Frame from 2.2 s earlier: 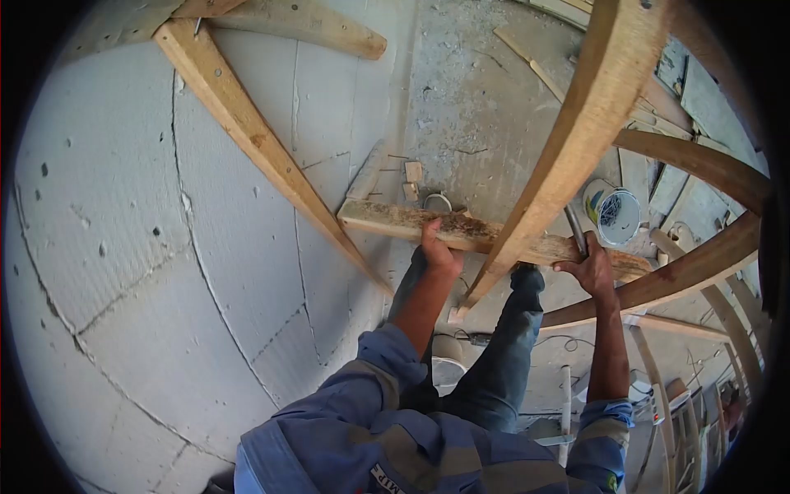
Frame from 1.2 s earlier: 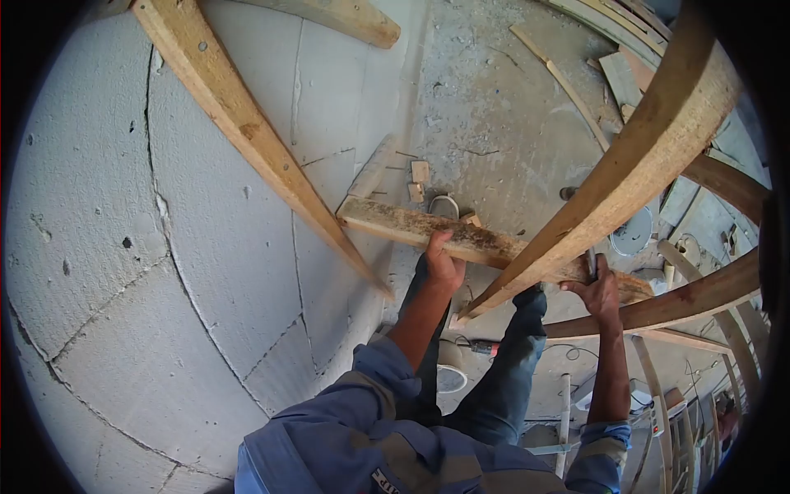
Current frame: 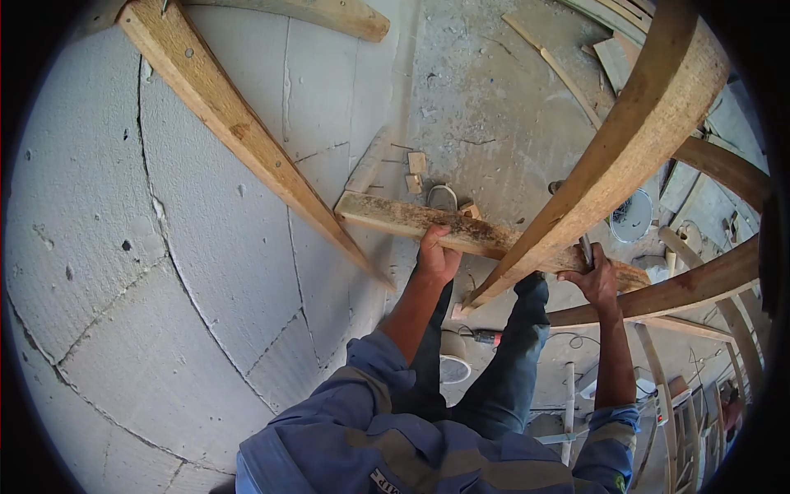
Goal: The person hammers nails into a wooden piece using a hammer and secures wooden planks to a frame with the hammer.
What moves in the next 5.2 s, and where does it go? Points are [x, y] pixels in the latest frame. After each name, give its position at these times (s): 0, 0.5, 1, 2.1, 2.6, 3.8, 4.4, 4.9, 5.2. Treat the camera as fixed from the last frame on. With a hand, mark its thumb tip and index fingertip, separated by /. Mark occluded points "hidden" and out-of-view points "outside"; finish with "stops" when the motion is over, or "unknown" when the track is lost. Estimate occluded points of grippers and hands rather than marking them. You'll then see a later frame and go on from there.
claw hammer: [585, 246] [584, 253] [578, 253] [499, 358] [410, 212] [402, 205] [421, 209] [413, 213] [463, 222]
left hand: [442, 228]/[452, 213] [443, 229]/[452, 210] [443, 231]/[453, 213] [441, 233]/[461, 211] [431, 243]/[443, 221] [441, 233]/[453, 219] [438, 230]/[451, 216] stops
right hand: [560, 277]/[586, 255] [560, 277]/[587, 254] [561, 282]/[584, 252] [459, 374]/[477, 358] [391, 222]/[388, 228] [385, 211]/[378, 221] [406, 221]/[398, 228] [420, 219]/[400, 221] [441, 216]/[428, 228]

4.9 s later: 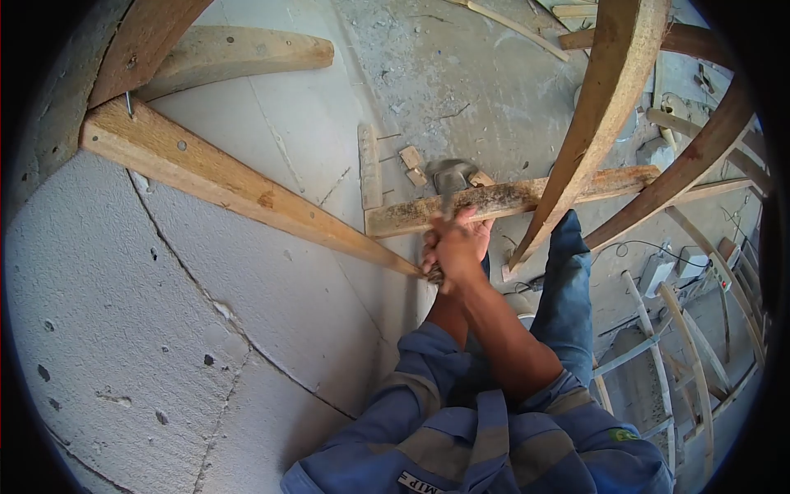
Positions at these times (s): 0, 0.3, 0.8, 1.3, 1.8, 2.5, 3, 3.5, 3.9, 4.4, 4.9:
claw hammer: [447, 203] [492, 191] [484, 187] [456, 182] [387, 199] [396, 171] [436, 180] [421, 204] [401, 215] [454, 194] [478, 189]
right hand: [456, 205]/[439, 215] [472, 194]/[465, 209] [477, 198]/[463, 209] [444, 205]/[452, 207] [394, 218]/[407, 221] [401, 206]/[413, 212] [434, 200]/[432, 211] [415, 209]/[405, 224] [395, 224]/[384, 240] [441, 205]/[426, 216] [450, 196]/[436, 207]

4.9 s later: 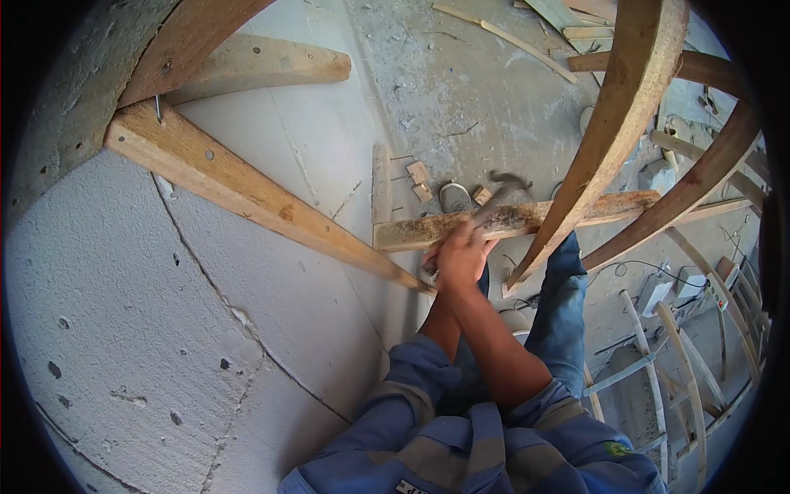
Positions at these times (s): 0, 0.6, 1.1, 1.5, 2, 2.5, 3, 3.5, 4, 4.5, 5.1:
claw hammer: [485, 210] [414, 225] [415, 225] [406, 223] [420, 229] [443, 219] [454, 184] [396, 188] [402, 188] [459, 181] [473, 195]
right hand: [458, 216]/[444, 226] [416, 237]/[405, 249] [411, 235]/[404, 246] [401, 242]/[394, 254] [416, 243]/[409, 253] [443, 232]/[432, 245] [446, 196]/[437, 212] [393, 202]/[402, 212] [400, 209]/[409, 211] [456, 196]/[447, 213] [476, 205]/[456, 217]

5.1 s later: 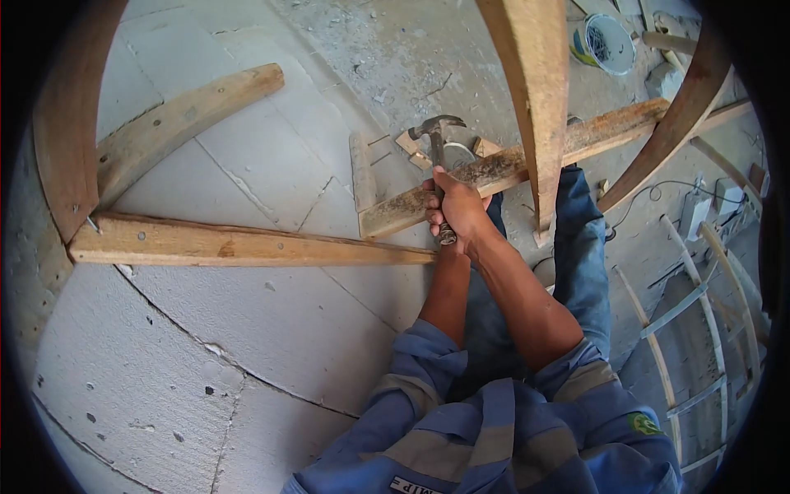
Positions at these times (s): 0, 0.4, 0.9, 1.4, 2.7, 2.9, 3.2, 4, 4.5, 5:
claw hammer: [438, 158] [423, 167] [407, 157] [428, 133] [396, 212] [414, 188] [400, 207] [448, 148] [434, 148] [486, 137]
stained L-shaped wooden plank: [492, 172] [486, 176] [486, 179] [498, 174] [485, 179] [487, 179] [489, 178] [494, 176] [489, 179] [509, 171]
right hand: [444, 168]/[427, 187] [430, 192]/[444, 193] [415, 178]/[424, 186] [430, 143]/[422, 165] [386, 217]/[392, 234] [411, 187]/[404, 204] [401, 227]/[403, 230] [442, 163]/[435, 177] [430, 166]/[419, 176] [474, 153]/[459, 165]

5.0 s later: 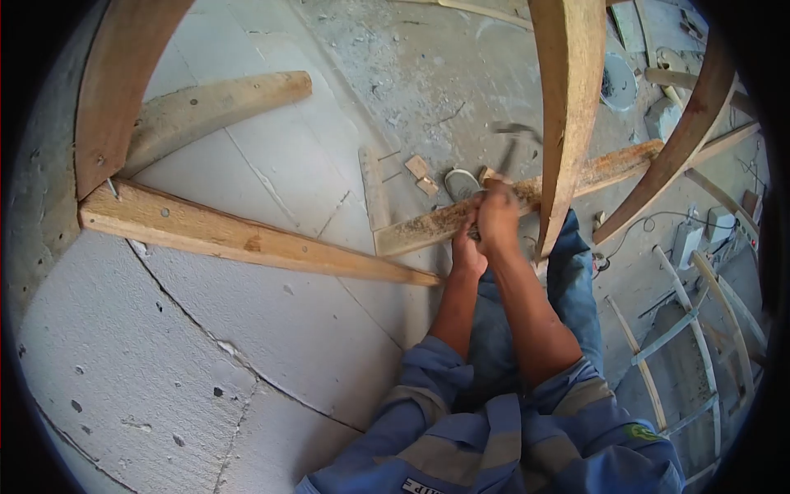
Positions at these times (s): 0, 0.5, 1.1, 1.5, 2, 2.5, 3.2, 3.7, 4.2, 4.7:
claw hammer: [504, 164] [524, 166] [418, 192] [414, 197] [427, 180] [467, 167] [422, 206] [401, 204] [419, 197] [437, 188]
stained L-shaped wooden plank: [518, 198] [522, 197] [505, 204] stops
right hand: [492, 178]/[476, 188] [499, 167]/[482, 176] [435, 188]/[431, 202] [428, 196]/[429, 202] [426, 191]/[420, 199] [460, 190]/[445, 200] [408, 214]/[408, 219] [405, 211]/[398, 233] [418, 209]/[410, 227] [433, 196]/[417, 212]

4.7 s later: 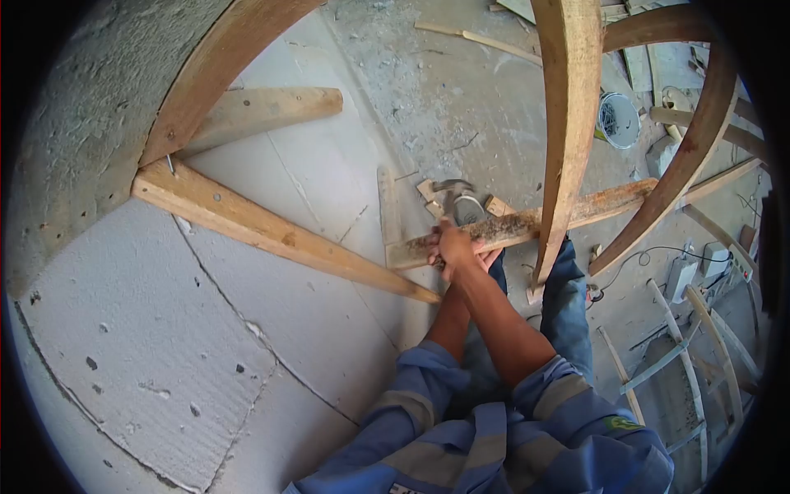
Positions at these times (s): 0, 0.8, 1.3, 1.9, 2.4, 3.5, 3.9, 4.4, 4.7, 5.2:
claw hammer: [449, 210] [517, 153] [495, 254] [596, 175] [551, 178] [546, 163] [546, 168] [551, 169] stops
stained L-shaped wooden plank: [506, 230] [493, 232] [509, 230] [549, 222] [508, 232] [509, 264] [513, 249] [515, 229] [519, 229] [522, 231]
metal nail: hidden hidden hidden hidden hidden [410, 129] [409, 141] [408, 163] [406, 182] [403, 174]
left hand: [480, 245]/[481, 232] [480, 239]/[485, 229] [475, 240]/[483, 235] [482, 240]/[486, 228] [484, 254]/[484, 235] [422, 144]/[413, 134] [450, 171]/[447, 169] [482, 285]/[479, 283] [416, 183]/[410, 181] [406, 173]/[405, 170]
right hand: [445, 217]/[430, 230] [508, 158]/[494, 169] [502, 298]/[509, 296] [598, 201]/[605, 198] [565, 203]/[570, 202] [552, 188]/[564, 194] [554, 192]/[565, 194] [565, 199]/[576, 195] [577, 208]/[569, 197] [589, 194]/[574, 189]

